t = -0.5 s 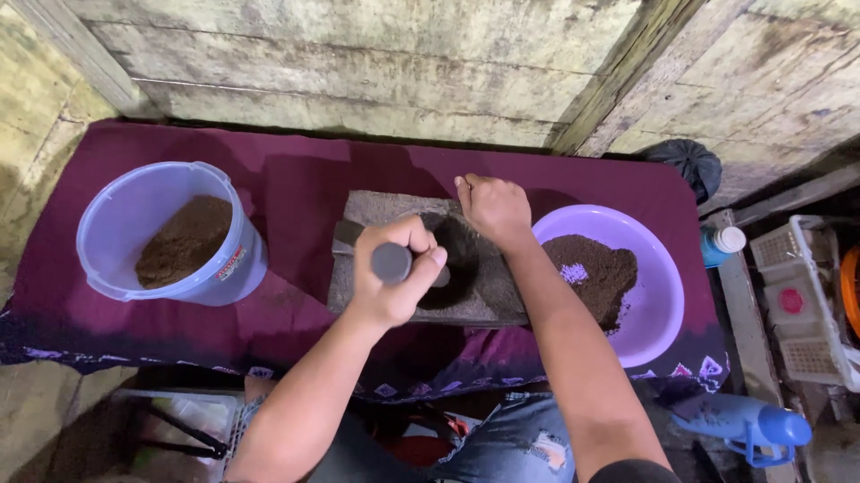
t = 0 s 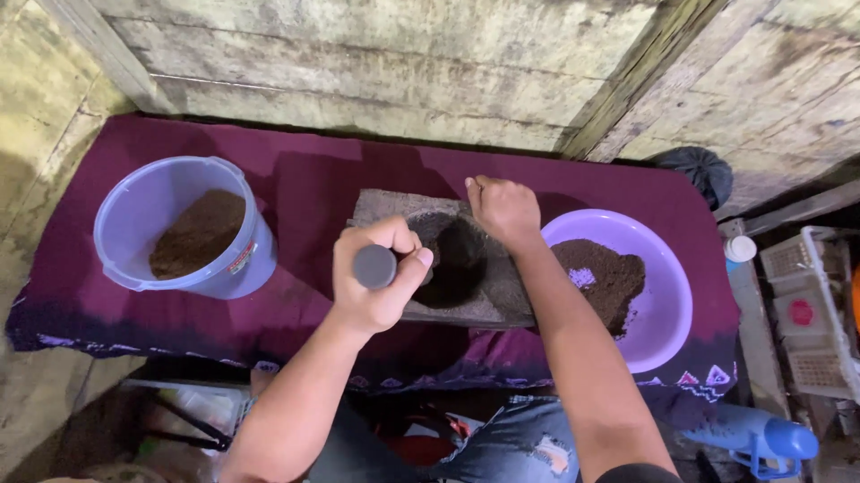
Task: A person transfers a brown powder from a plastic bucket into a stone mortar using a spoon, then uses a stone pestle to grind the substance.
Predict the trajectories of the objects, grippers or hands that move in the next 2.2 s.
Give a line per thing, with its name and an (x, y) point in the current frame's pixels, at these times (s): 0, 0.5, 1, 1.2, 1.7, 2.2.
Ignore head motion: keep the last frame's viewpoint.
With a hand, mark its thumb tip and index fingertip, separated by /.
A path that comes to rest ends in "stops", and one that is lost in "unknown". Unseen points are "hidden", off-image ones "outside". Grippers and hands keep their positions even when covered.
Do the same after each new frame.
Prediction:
dark gray stone pestle: (382, 267) (383, 264) (390, 236) (387, 225) (422, 203) (443, 225)
left hand: (427, 248)/(399, 278) (418, 242)/(392, 273) (418, 215)/(407, 241) (414, 197)/(398, 229) (465, 181)/(446, 207) (484, 202)/(455, 229)

